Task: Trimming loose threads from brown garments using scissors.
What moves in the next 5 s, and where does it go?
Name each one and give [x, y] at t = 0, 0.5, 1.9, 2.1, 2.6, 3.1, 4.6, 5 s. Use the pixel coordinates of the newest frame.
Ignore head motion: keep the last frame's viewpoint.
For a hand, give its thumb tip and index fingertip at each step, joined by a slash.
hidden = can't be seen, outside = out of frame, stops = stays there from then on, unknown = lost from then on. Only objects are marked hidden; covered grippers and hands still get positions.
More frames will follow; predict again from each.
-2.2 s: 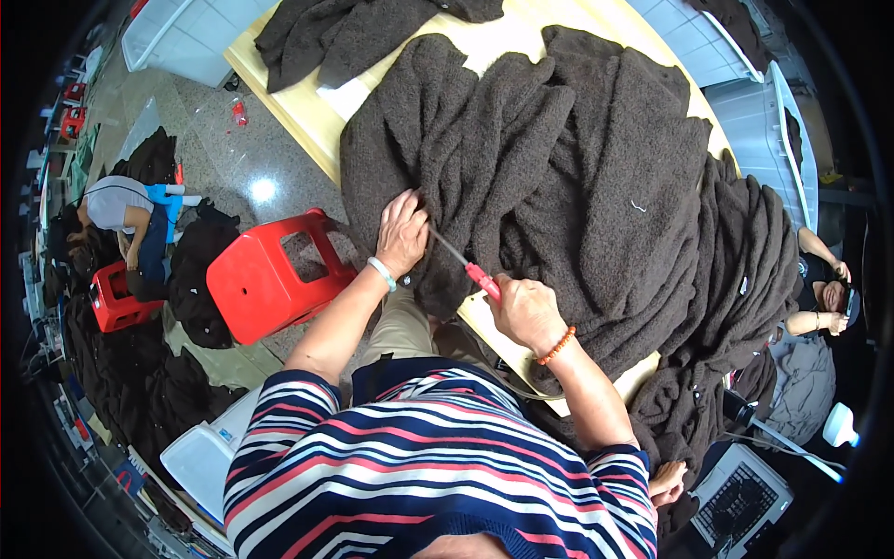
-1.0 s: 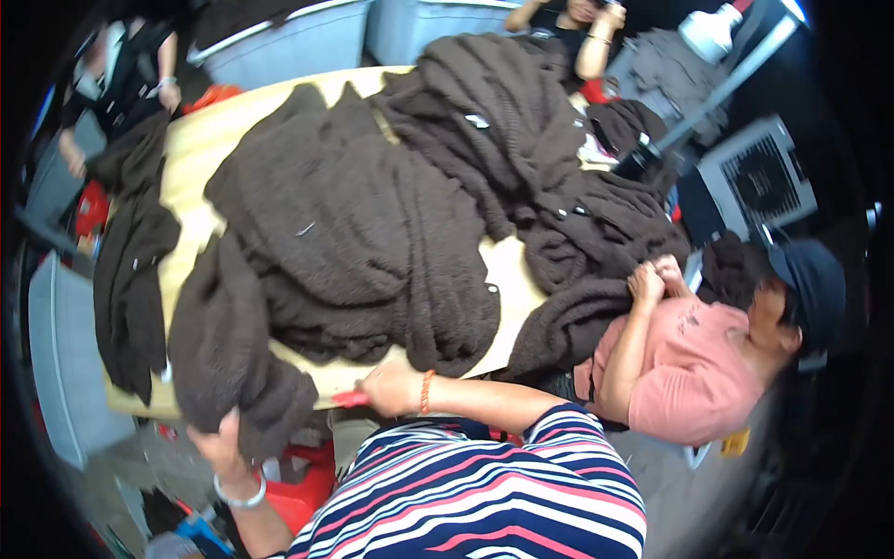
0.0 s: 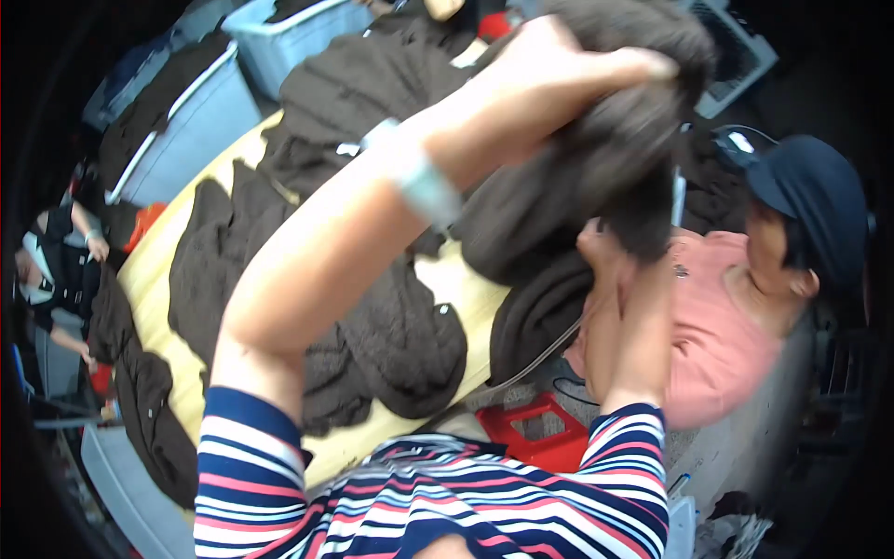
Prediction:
red air blow gun with metal nozzle: [494, 288] [561, 194] [320, 274] [272, 247] [224, 202] [368, 394] [363, 428] [357, 423]
brown knit cardigan: [594, 154] [376, 119] stops
brown knit cardigan: [356, 314] [356, 314] [214, 328] [234, 331] [181, 336] [212, 338] [204, 357] [209, 354]
left hand: [652, 90]/[628, 79] [392, 370]/[406, 305] [294, 391]/[290, 370] [288, 446]/[274, 426] [280, 338]/[263, 301] [297, 342]/[290, 314] [282, 386]/[275, 379] [282, 365]/[277, 355]
right hand: [646, 195]/[628, 181] [546, 208]/[548, 210] [321, 297]/[321, 286] [276, 270]/[282, 269] [228, 222]/[227, 205] [374, 413]/[374, 390] [372, 439]/[363, 425] [368, 432]/[359, 420]

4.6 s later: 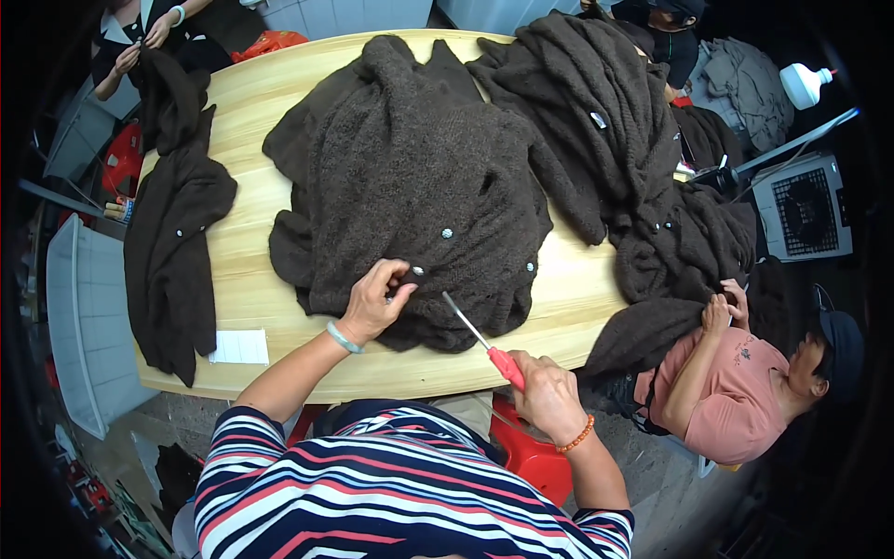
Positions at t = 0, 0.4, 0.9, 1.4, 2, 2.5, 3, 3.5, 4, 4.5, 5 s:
red air blow gun with metal nozzle: [506, 366] [510, 359] [543, 342] [537, 355] [576, 318] [556, 352] [544, 207] [552, 208] [563, 319] [532, 327] [538, 331]
brown knit cardigan: [412, 203] [414, 203] [423, 203] [412, 212] [407, 203] [444, 204] [429, 193] [419, 194] [425, 194] [419, 197] [423, 202]
left hand: [409, 283]/[407, 272] [421, 262]/[420, 249] [408, 221]/[410, 218] [402, 279]/[405, 247] [274, 175]/[277, 156] [437, 279]/[455, 257] [422, 270]/[431, 256] [466, 274]/[458, 245] [478, 234]/[470, 234] [467, 234]/[463, 235] [456, 277]/[449, 252]
right hand: [511, 381]/[507, 363] [518, 372]/[514, 357] [541, 353]/[546, 340] [537, 366]/[540, 354] [571, 327]/[576, 313] [560, 361]/[562, 351] [539, 227]/[541, 226] [544, 228]/[545, 220] [562, 330]/[563, 320] [538, 345]/[541, 335] [542, 343]/[544, 335]

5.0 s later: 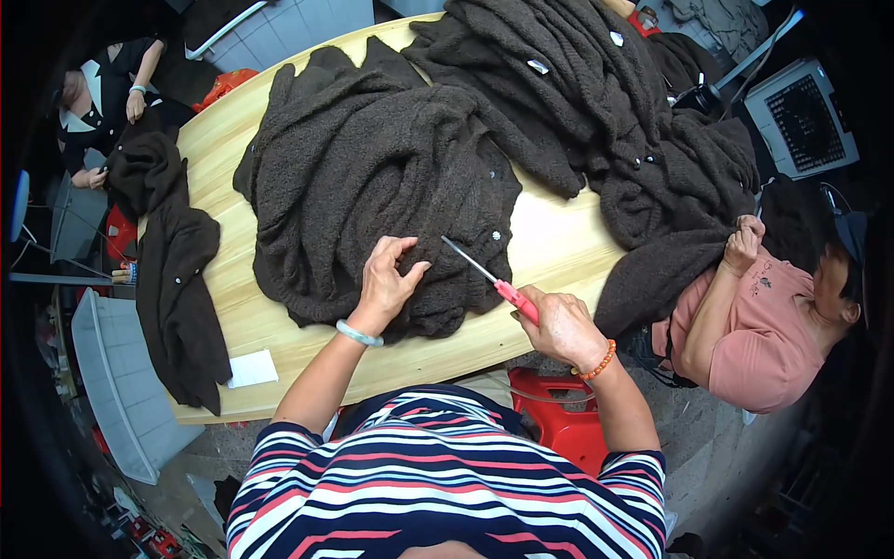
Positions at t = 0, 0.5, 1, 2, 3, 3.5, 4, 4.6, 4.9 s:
red air blow gun with metal nozzle: [515, 300] [517, 264] [486, 342] [477, 340] [501, 322] [486, 290] [467, 274] [571, 280] [565, 270]
brown knit cardigan: [377, 196] [377, 191] [376, 197] [379, 198] [372, 193] [198, 243] [134, 343] [193, 276] [193, 276]
brown knit cardigan: hidden hidden hidden hidden hidden [389, 279] [389, 279] [381, 183] [373, 204]
left hand: [426, 261]/[415, 238] [425, 244]/[418, 234] [403, 260]/[399, 250] [386, 278]/[390, 272] [293, 247]/[290, 239] [111, 317]/[95, 298] [49, 321]/[56, 301] [379, 261]/[392, 248] [324, 323]/[323, 316]
right hand: [522, 313]/[524, 304] [524, 280]/[531, 274] [501, 353]/[502, 341] [492, 351]/[495, 344] [509, 331]/[506, 318] [491, 304]/[486, 290] [474, 286]/[468, 269] [565, 288]/[568, 277] [568, 277]/[567, 267]

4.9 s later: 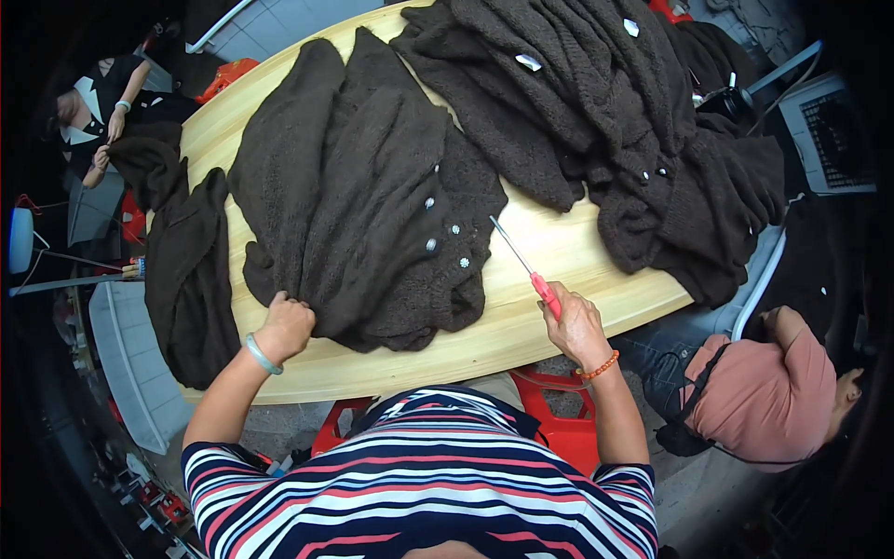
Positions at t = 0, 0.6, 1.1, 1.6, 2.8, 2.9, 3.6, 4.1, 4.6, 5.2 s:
red air blow gun with metal nozzle: [545, 295] [548, 290] [518, 278] [512, 290] [480, 309] [485, 335] [483, 319] [457, 277] [457, 276] [466, 310]
brown knit cardigan: [356, 210] [356, 213] [327, 213] [323, 216] [333, 206] [333, 206] [333, 215] stops
left hand: [305, 330]/[305, 322] [343, 165]/[336, 154] [235, 275]/[222, 273] [403, 316]/[405, 296] [430, 279]/[433, 250] [429, 279]/[433, 250] [407, 209]/[407, 179] [396, 196]/[401, 192] [398, 202]/[399, 188] [406, 237]/[405, 233]
right hand: [546, 303]/[548, 292] [549, 300]/[550, 285] [518, 287]/[517, 272] [511, 300]/[512, 282] [480, 321]/[492, 318] [487, 345]/[498, 340] [484, 329]/[484, 313] [463, 290]/[471, 285] [465, 290]/[473, 283] [471, 319]/[478, 315]

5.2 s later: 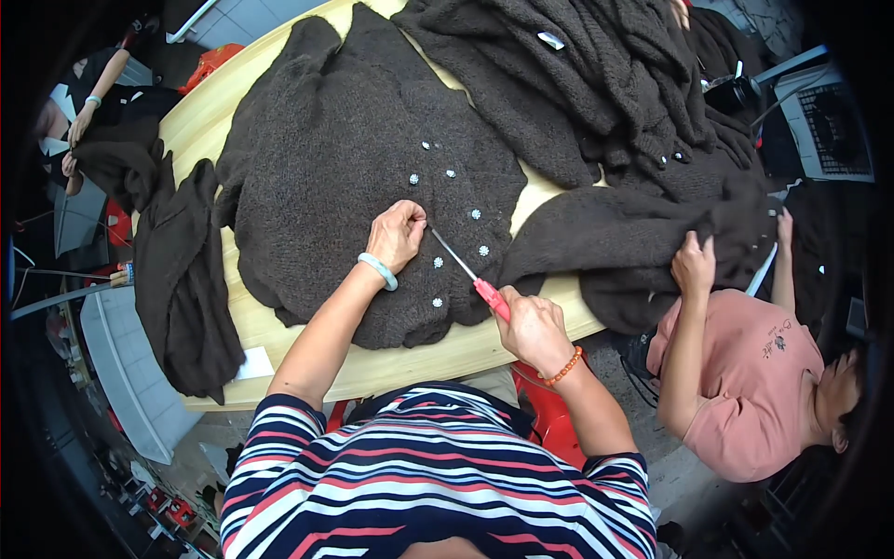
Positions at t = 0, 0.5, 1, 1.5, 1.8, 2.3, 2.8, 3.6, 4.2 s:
red air blow gun with metal nozzle: [492, 299] [513, 306] [512, 333] [530, 347] [515, 367] [509, 375] [532, 360] [551, 334] [509, 328]
brown knit cardigan: [335, 203] [334, 198] [332, 201] [336, 205] [333, 210] [333, 203] [326, 212] [217, 223] [227, 224]
left hand: [420, 223]/[418, 218] [425, 239]/[425, 211] [437, 251]/[434, 244] [429, 309]/[429, 287] [424, 301]/[425, 296] [430, 314]/[436, 297] [432, 308]/[436, 294] [131, 364]/[132, 363] [215, 228]/[191, 217]
right hand: [498, 308]/[505, 303] [518, 316]/[521, 307] [521, 343]/[527, 338] [538, 355]/[538, 343] [522, 377]/[527, 370] [521, 382]/[525, 376] [542, 371]/[539, 357] [553, 345]/[553, 333] [509, 340]/[509, 325]

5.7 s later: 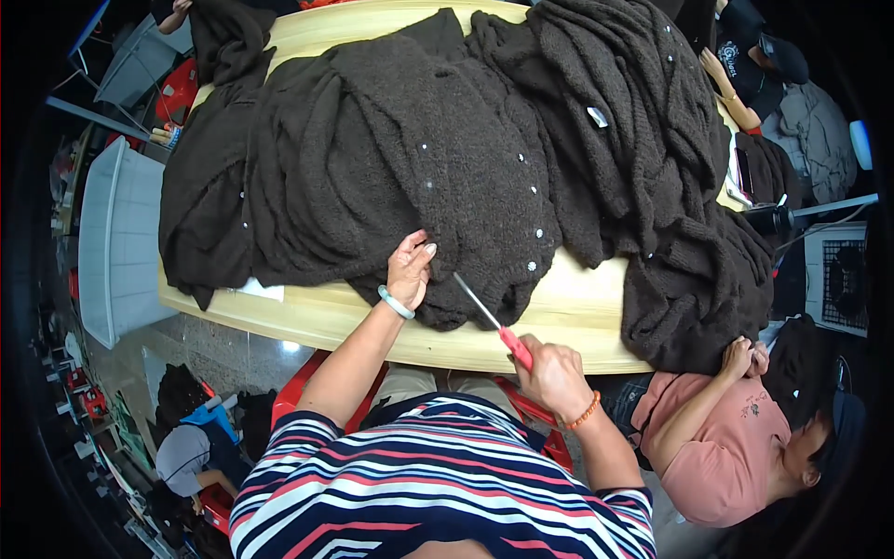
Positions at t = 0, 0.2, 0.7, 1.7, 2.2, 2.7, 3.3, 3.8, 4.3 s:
red air blow gun with metal nozzle: [515, 348] [504, 294] [520, 341] [512, 284] [497, 291] [513, 263] [491, 227] [481, 214] [514, 252]
brown knit cardigan: [356, 175] [359, 177] [356, 175] [354, 164] [348, 165] [357, 151] [348, 160] stops
left hand: [432, 248]/[426, 231] [439, 250]/[435, 234] [437, 230]/[425, 210] [443, 174]/[443, 176] [435, 183]/[433, 183] [437, 141]/[433, 141] [426, 158]/[428, 153] [426, 159]/[427, 151] [432, 176]/[433, 165]
right hand: [517, 360]/[523, 350] [512, 312]/[520, 307] [522, 353]/[522, 335] [512, 295]/[522, 293] [504, 302]/[513, 298] [510, 275]/[520, 267] [492, 238]/[505, 235] [487, 228]/[498, 229] [512, 265]/[522, 258]

